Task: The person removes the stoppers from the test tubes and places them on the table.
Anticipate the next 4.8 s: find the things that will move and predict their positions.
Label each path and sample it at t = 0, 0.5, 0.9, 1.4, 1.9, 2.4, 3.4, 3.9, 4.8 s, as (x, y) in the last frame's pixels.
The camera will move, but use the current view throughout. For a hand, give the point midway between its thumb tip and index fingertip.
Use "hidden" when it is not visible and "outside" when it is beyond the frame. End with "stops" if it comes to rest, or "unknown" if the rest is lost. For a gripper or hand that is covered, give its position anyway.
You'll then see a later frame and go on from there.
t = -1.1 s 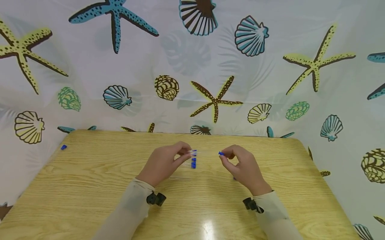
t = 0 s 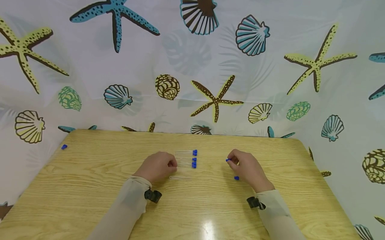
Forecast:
blue stopper: (228, 160) (229, 162) (230, 164) (230, 167) (232, 170) stops
left hand: (168, 164) (167, 166) (166, 166) (166, 167) (167, 165) (168, 164) (165, 157) stops
right hand: (214, 158) (216, 159) (216, 161) (217, 163) (218, 165) (219, 165) (218, 164) (218, 162) (218, 160)

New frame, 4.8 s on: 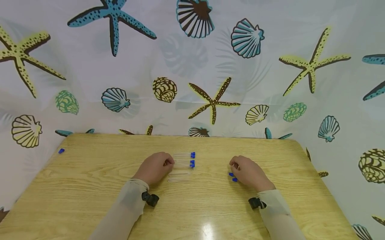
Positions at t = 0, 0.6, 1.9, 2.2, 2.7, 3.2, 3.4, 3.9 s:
clear test tube: (180, 166) (192, 156) (201, 158) stops
blue stopper: (192, 166) (207, 155) (217, 158) stops
left hand: (166, 160) (175, 154) (183, 155) stops
right hand: (216, 162) (209, 155) (205, 156) (204, 156) (203, 155) (203, 156) stops

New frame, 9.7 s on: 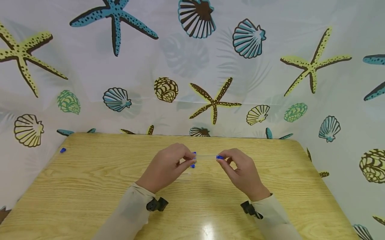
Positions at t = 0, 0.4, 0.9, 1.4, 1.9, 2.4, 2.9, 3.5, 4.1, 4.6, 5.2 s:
clear test tube: (203, 157) (203, 158) (202, 157) (202, 158) (203, 156) (201, 157) (192, 158) (181, 165) (181, 171) stops
blue stopper: (220, 157) (219, 159) (219, 158) (219, 158) (219, 156) (218, 157) (223, 154) (231, 152) (233, 158) (235, 167) (234, 169)
left hand: (185, 157) (185, 155) (185, 156) (185, 156) (186, 154) (185, 155) (177, 156) (167, 162) (168, 166) stops
right hand: (206, 156) (205, 157) (205, 155) (204, 156) (204, 154) (203, 155) (209, 153) (216, 150) (218, 156) (221, 164) (222, 165)

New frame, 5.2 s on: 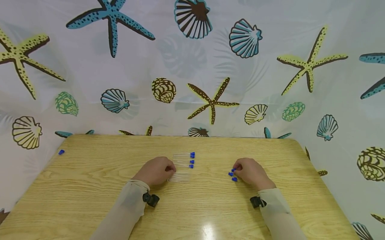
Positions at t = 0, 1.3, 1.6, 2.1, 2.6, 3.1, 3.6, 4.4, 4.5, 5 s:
clear test tube: (180, 165) (180, 165) (180, 165) (180, 165) (180, 164) (180, 159) (190, 156) (198, 160) stops
blue stopper: (191, 167) (191, 167) (191, 167) (191, 167) (192, 166) (192, 160) (205, 154) (216, 160) stops
left hand: (168, 167) (163, 157) (163, 159) (164, 161) (166, 162) (165, 157) (173, 154) (181, 157) stops
right hand: (220, 166) (217, 158) (213, 160) (213, 161) (213, 160) (213, 159) (207, 155) (204, 158) stops

